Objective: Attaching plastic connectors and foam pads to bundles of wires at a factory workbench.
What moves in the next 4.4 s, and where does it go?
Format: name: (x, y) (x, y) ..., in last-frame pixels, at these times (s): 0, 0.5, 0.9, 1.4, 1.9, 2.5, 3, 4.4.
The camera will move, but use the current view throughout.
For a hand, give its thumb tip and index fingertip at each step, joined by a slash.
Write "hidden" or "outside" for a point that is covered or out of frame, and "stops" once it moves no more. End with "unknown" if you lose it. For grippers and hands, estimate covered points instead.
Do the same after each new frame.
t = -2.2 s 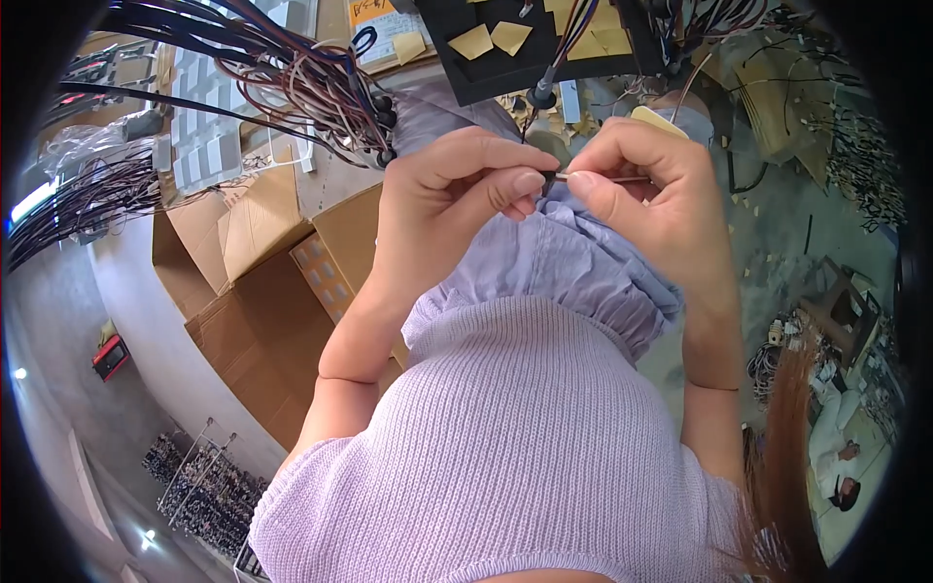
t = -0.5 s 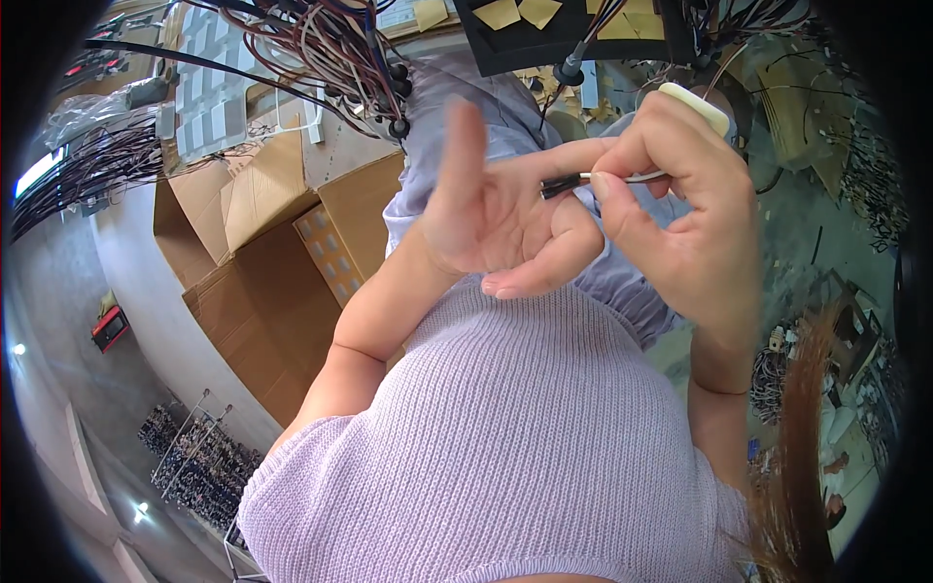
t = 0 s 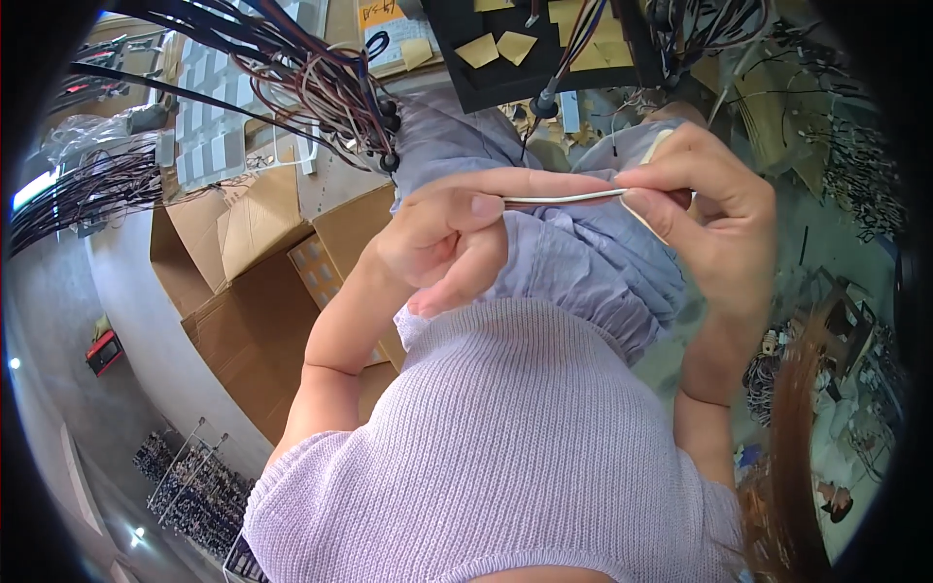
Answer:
white and brown wire harness: (569, 198) (561, 171) (527, 103) (531, 93) (529, 94) (530, 140) (570, 153) (541, 222)
white plastic housing with yellow rim: (657, 146) (629, 133) (564, 122) (576, 115) (578, 119) (595, 131) (574, 155) (495, 257)
black foam pad: hidden hidden hidden (496, 8) outside (545, 173) (533, 168) (432, 284)
left hand: (492, 196)/(581, 194) (528, 200)/(542, 165) (481, 104)/(483, 96) (474, 90)/(477, 86) (472, 90)/(473, 85) (520, 174)/(511, 174) (505, 171)/(504, 165) (521, 274)/(536, 239)
right hand: (633, 199)/(635, 182) (561, 174)/(572, 170) (479, 34)/(474, 29) (494, 22)/(498, 21) outside (574, 186)/(576, 176) (552, 165)/(578, 134) (562, 218)/(570, 201)

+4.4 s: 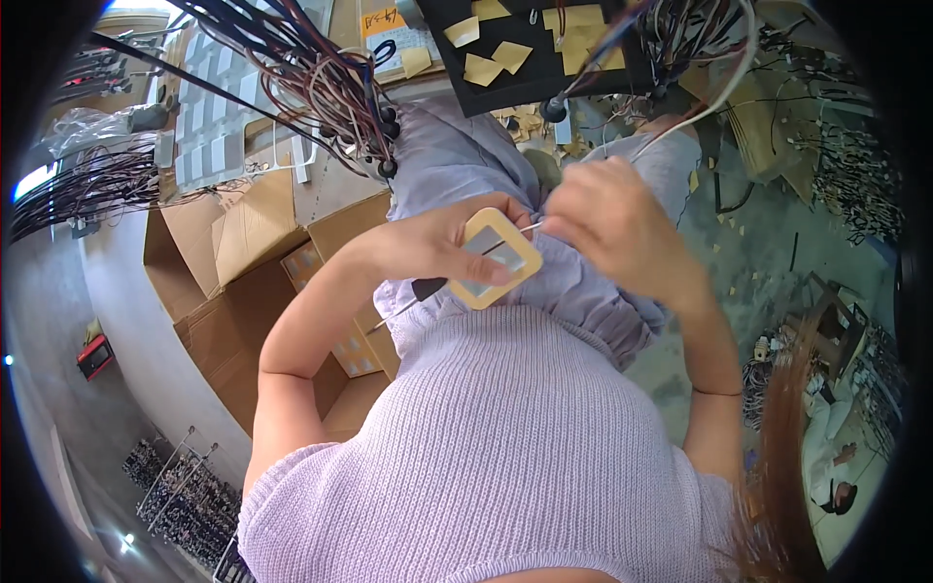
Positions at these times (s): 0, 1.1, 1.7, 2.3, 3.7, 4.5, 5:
white and brown wire harness: (536, 226) (642, 224) (485, 180) (567, 92) hidden hidden hidden
white plastic housing with yellow rim: (493, 258) (529, 332) (481, 146) (479, 204) outside stops
white and brown wire harness: hidden hidden hidden hidden (709, 152) (400, 227) (302, 15)
white plastic housing with yellow rim: hidden hidden hidden hidden hidden (258, 92) (283, 76)
left hand: (517, 277)/(531, 243) (522, 340)/(544, 313) (482, 116)/(487, 101) (468, 216)/(490, 174) (600, 236)/(604, 178) (305, 170)/(314, 163) (305, 67)/(285, 83)
right hand: (557, 222)/(565, 205) (546, 302)/(560, 293) (485, 226)/(473, 209) (512, 251)/(500, 213) (773, 90)/(744, 115) (397, 240)/(412, 232) (290, 21)/(301, 36)

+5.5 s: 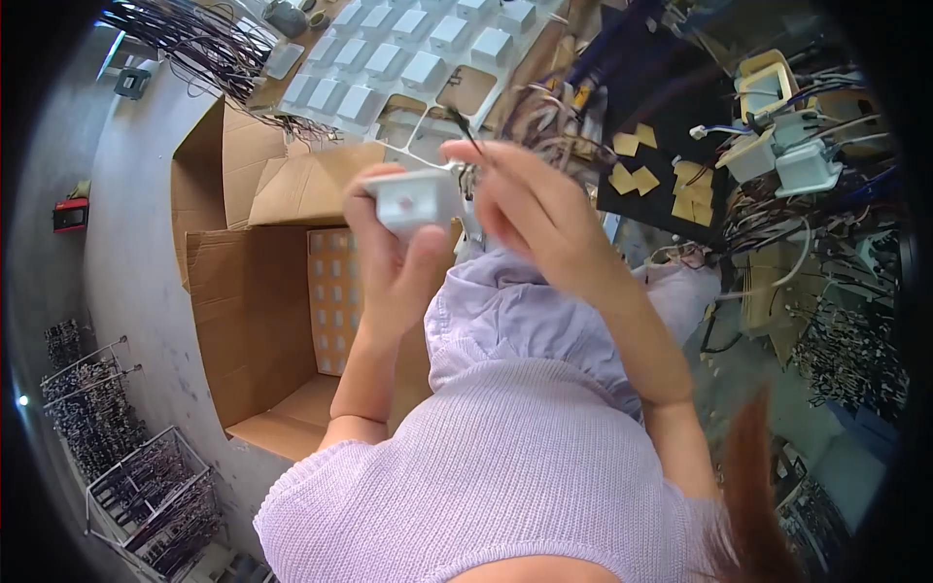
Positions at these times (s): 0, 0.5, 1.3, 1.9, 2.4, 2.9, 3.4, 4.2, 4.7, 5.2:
white and brown wire harness: (478, 149) (661, 285) (670, 316) (670, 286) (726, 316) (669, 290) (663, 296) (687, 312) (686, 311) (678, 298)
white plastic housing with yellow rim: (413, 201) (620, 261) (629, 255) (639, 266) (657, 287) hidden hidden (713, 332) (708, 324) (724, 313)
left hand: (444, 227)/(392, 184) (599, 288)/(599, 255) (609, 281)/(614, 274) (611, 303)/(628, 287) (616, 285)/(629, 281) (653, 284)/(664, 260) (646, 286)/(659, 279) (626, 217)/(695, 294) (647, 246)/(692, 313) (649, 276)/(689, 298)
right hand: (502, 167)/(463, 175) (660, 297)/(672, 277) (647, 312)/(660, 297) (663, 288)/(668, 276) (637, 317)/(660, 263) (672, 296)/(674, 295) (669, 299)/(668, 300) (675, 311)/(681, 309) (675, 309)/(682, 308) (705, 316)/(711, 308)

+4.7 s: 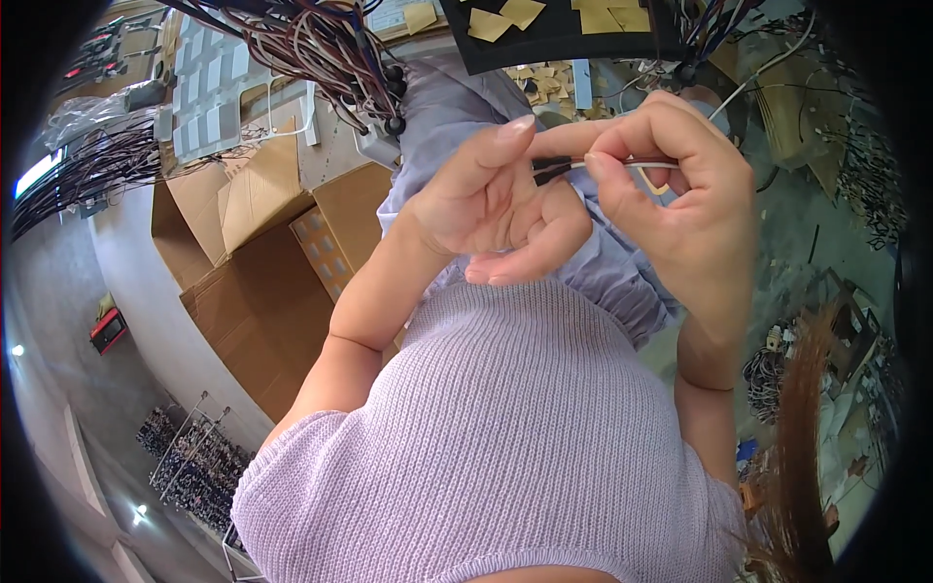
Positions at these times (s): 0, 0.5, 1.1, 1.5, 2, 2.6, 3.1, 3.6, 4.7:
white and brown wire harness: (627, 163) (609, 147) (597, 144) (553, 84) (529, 56) (530, 60) (534, 58) (538, 99) (535, 130)
white plastic housing with yellow rim: (655, 178) (689, 149) (720, 123) (574, 100) (583, 88) (588, 88) (589, 89) (600, 149) hidden
black foam pad: hidden hidden hidden hidden hidden outside outside (576, 119) (567, 127)
left hand: (506, 94)/(645, 162) (535, 132)/(632, 140) (558, 206)/(611, 138) (536, 103)/(539, 92) (487, 53)/(489, 40) (489, 45)/(494, 40) (492, 42)/(496, 35) (524, 106)/(519, 104) (549, 135)/(540, 108)
right hand: (608, 165)/(619, 159) (670, 160)/(675, 145) (639, 144)/(643, 138) (561, 78)/(564, 74) outside outside outside (609, 129)/(596, 117) (574, 132)/(602, 114)

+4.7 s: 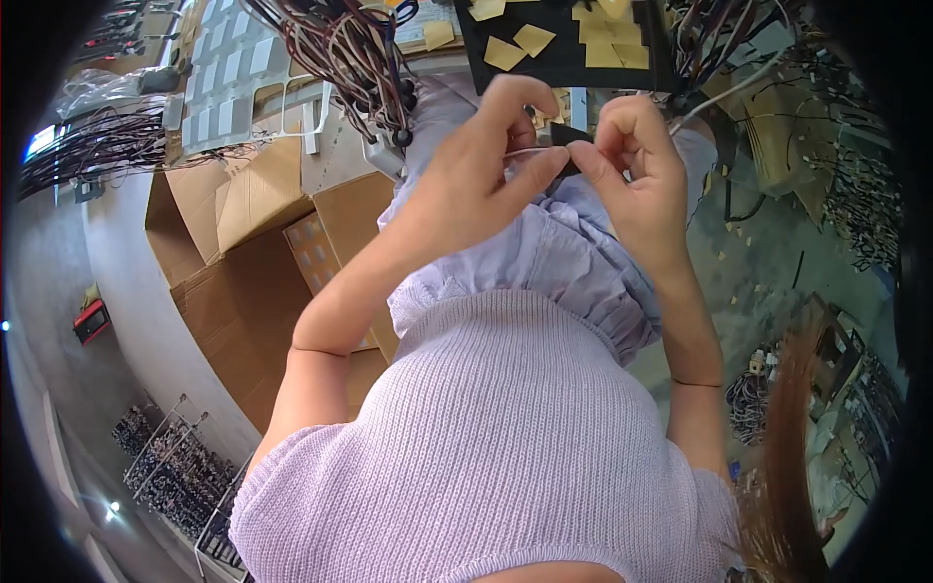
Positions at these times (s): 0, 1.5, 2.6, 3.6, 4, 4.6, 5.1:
white and brown wire harness: (539, 150) (557, 194) (674, 240) (515, 165) (543, 99) (692, 5) hidden
white plastic housing with yellow rim: hidden (487, 243) (542, 319) (519, 136) (508, 172) outside outside
black foam pad: (569, 149) hidden (535, 318) hidden hidden hidden hidden
white and brown wire harness: hidden hidden hidden hidden hidden (436, 172) (260, 307)
left hand: (552, 155)/(545, 129) (470, 261)/(516, 238) (517, 356)/(547, 323) (528, 99)/(541, 108) (520, 165)/(539, 138) (513, 229)/(567, 148) (100, 428)/(135, 411)
right hand: (574, 154)/(601, 138) (595, 190)/(607, 187) (562, 316)/(582, 309) (517, 211)/(498, 200) (511, 247)/(498, 222) (481, 293)/(495, 264) (666, 26)/(648, 26)

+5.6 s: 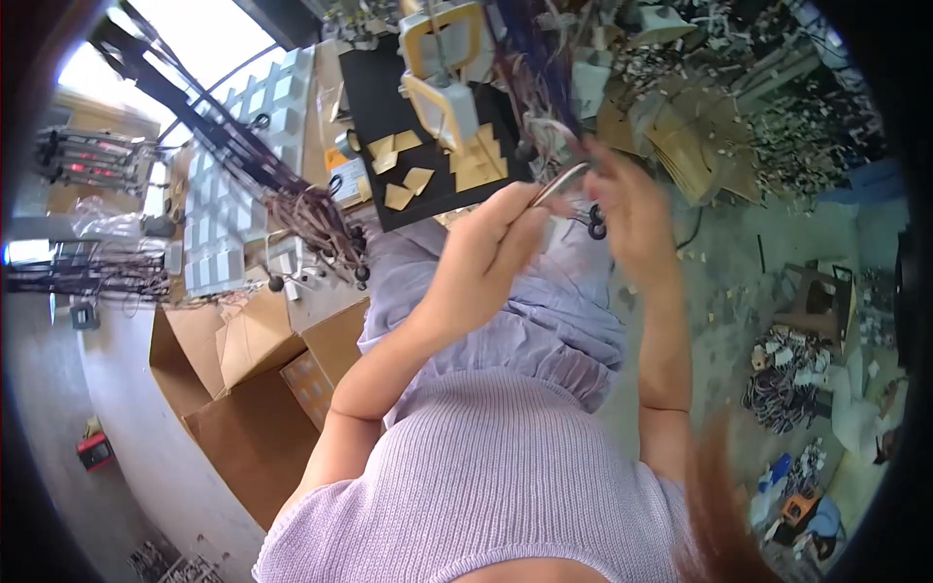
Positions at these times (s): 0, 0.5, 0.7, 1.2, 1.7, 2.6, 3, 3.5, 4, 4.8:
white and brown wire harness: (560, 184) (627, 193) (582, 257) (481, 279) (451, 271) (447, 255) (438, 269) (472, 286) (473, 277) (479, 274)
white plastic housing with yellow rim: hidden hidden hidden (239, 224) (253, 246) (337, 302) (383, 283) (394, 283) (404, 278) (430, 294)
left hand: (540, 222)/(558, 210) (592, 270)/(591, 258) (498, 299)/(504, 287) (464, 296)/(457, 287) (275, 197)/(247, 211) (328, 321)/(341, 278) (359, 294)/(395, 259) (376, 286)/(407, 257) (377, 277)/(417, 254) (428, 300)/(450, 276)
right hand: (600, 180)/(587, 142) (631, 291)/(640, 236) (645, 210)/(669, 185) (493, 295)/(490, 290) (440, 269)/(447, 297) (447, 265)/(434, 247) (443, 276)/(437, 267) (461, 285)/(451, 283) (478, 276)/(463, 256) (480, 272)/(473, 265)

